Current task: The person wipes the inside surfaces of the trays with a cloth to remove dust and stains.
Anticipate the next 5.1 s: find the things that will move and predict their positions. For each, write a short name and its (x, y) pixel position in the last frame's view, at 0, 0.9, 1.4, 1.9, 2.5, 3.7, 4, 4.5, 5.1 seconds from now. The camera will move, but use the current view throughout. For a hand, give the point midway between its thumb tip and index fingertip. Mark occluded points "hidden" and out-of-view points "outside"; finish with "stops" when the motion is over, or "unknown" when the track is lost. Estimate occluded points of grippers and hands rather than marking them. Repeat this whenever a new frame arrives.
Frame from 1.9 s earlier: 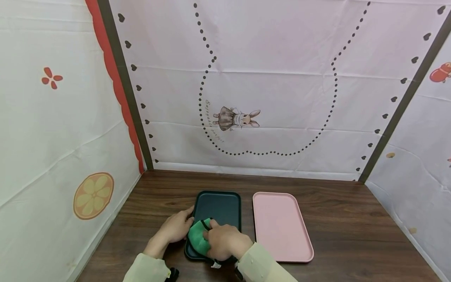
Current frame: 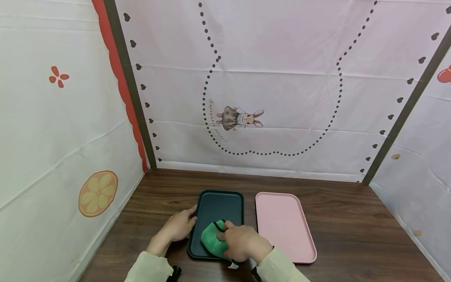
green cloth with black trim: (215, 238) (224, 238) (226, 238) (226, 233) (226, 226) (226, 213) (226, 210) (226, 205) (226, 201)
right hand: (209, 244) (218, 244) (219, 243) (221, 236) (220, 228) (221, 216) (221, 213) (221, 209) (220, 204)

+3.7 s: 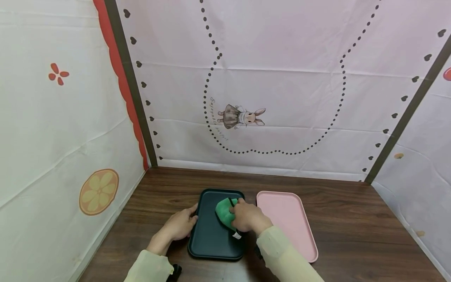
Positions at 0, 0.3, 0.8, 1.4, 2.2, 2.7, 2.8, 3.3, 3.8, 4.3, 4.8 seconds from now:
green cloth with black trim: (227, 212) (227, 209) (227, 204) (227, 200) (226, 200) (223, 204) (222, 205) (219, 209) (216, 214) (214, 219) (211, 223)
right hand: (222, 215) (222, 212) (222, 207) (221, 203) (219, 205) (217, 208) (216, 209) (213, 213) (210, 217) (207, 223) (206, 228)

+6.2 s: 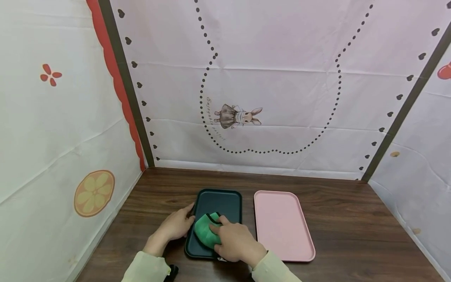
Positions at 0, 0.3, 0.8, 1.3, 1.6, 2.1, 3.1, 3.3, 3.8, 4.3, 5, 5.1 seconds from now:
green cloth with black trim: (206, 230) (210, 227) (220, 218) (238, 211) (247, 210) (262, 211) (273, 209) (274, 210) (276, 211) (277, 213) stops
left hand: (187, 208) (185, 208) (189, 205) (202, 205) (214, 206) (230, 211) (248, 219) (250, 222) (247, 224) stops
right hand: (201, 234) (203, 230) (214, 219) (231, 212) (241, 212) (254, 211) (265, 209) (267, 210) (269, 211) (268, 213) (267, 220) (266, 220)

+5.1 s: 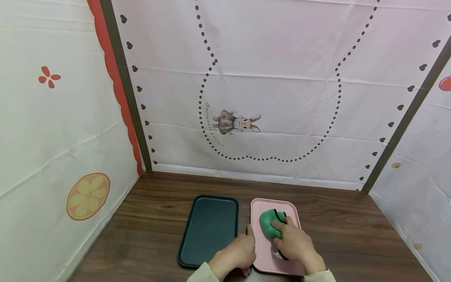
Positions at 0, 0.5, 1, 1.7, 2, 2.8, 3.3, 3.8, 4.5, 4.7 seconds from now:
green cloth with black trim: (272, 225) (270, 225) (269, 225) (267, 224) (266, 224) (265, 223) (265, 220) (264, 217) (264, 213) (264, 211)
right hand: (263, 229) (261, 229) (258, 230) (254, 230) (252, 230) (252, 228) (252, 224) (252, 221) (252, 217) (252, 216)

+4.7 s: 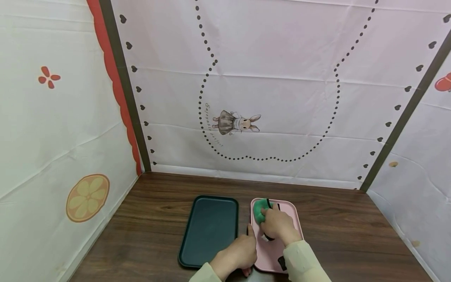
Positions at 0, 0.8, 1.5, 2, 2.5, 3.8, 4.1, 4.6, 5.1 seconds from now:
green cloth with black trim: (264, 211) (264, 209) (264, 209) (266, 209) (268, 209) (279, 209) (279, 210) (280, 212) (281, 217)
right hand: (252, 216) (253, 213) (253, 213) (257, 213) (259, 213) (270, 213) (269, 214) (269, 216) (269, 221)

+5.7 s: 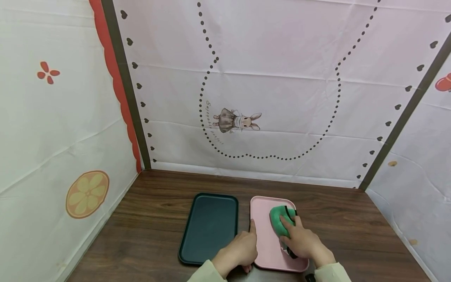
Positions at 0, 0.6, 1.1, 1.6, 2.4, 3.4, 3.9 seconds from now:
green cloth with black trim: (281, 221) (283, 225) (283, 229) (285, 233) (286, 243) (285, 246) (284, 247)
right hand: (269, 225) (270, 230) (271, 235) (271, 239) (274, 250) (273, 253) (271, 253)

